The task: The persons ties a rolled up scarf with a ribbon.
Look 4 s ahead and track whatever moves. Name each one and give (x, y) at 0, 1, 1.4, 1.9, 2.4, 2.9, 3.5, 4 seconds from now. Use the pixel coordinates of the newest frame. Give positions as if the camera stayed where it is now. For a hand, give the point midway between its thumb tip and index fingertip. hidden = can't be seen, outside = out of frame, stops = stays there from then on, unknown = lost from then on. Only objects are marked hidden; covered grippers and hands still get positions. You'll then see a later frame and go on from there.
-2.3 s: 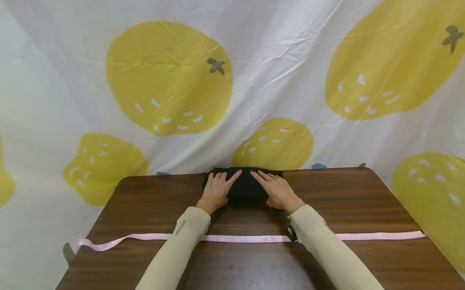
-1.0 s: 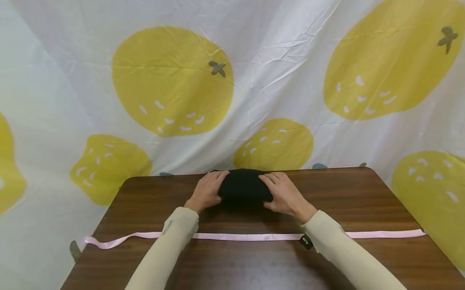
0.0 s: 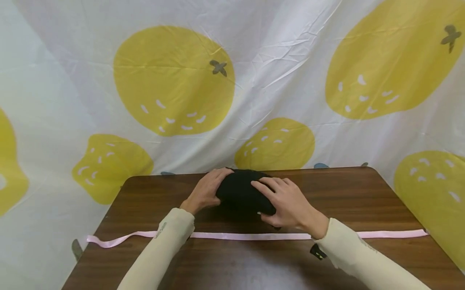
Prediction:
black rolled scarf: (246, 193) (257, 199) (260, 206) (259, 216) (259, 224) (254, 227) stops
left hand: (229, 182) (243, 186) (250, 190) (251, 196) (254, 200) (249, 203) (248, 207) (246, 208)
right hand: (257, 196) (247, 217) (246, 228) (244, 239) (242, 246) (235, 252) (233, 257) (233, 258)

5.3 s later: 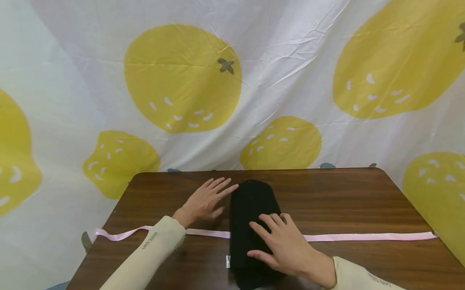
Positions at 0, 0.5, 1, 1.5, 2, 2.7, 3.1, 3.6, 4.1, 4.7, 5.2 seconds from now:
left hand: (233, 194) (224, 191) (219, 200) (218, 219) (218, 225) (217, 223) (217, 222) (218, 222) (219, 224) (218, 223) (215, 222)
right hand: (250, 232) (272, 207) (289, 206) (289, 228) (288, 228) (290, 222) (291, 221) (293, 221) (293, 223) (295, 228) (297, 225)

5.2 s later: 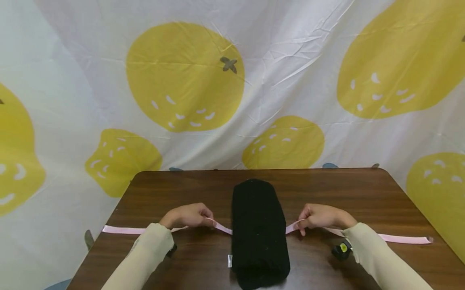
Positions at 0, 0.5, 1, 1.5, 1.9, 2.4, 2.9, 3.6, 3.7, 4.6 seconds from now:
pink satin ribbon: (227, 230) (227, 228) (227, 224) (227, 220) (229, 216) (234, 209) (239, 210) (248, 209) (249, 208) (257, 192)
left hand: (217, 221) (217, 218) (219, 211) (222, 204) (226, 199) (236, 194) (245, 193) (252, 196) (253, 196) (259, 191)
right hand: (299, 225) (302, 221) (302, 213) (298, 209) (292, 206) (282, 204) (274, 203) (263, 195) (262, 194) (254, 195)

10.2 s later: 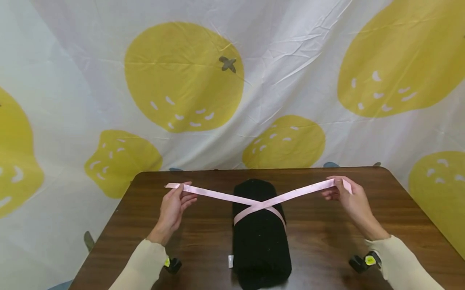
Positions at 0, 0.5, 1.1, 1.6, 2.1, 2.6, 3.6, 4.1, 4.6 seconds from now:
left hand: (192, 181) (187, 185) (188, 195) (188, 200) (187, 205) (185, 206) (181, 208) stops
right hand: (326, 177) (334, 183) (338, 192) (338, 195) (337, 198) (345, 197) (350, 198) stops

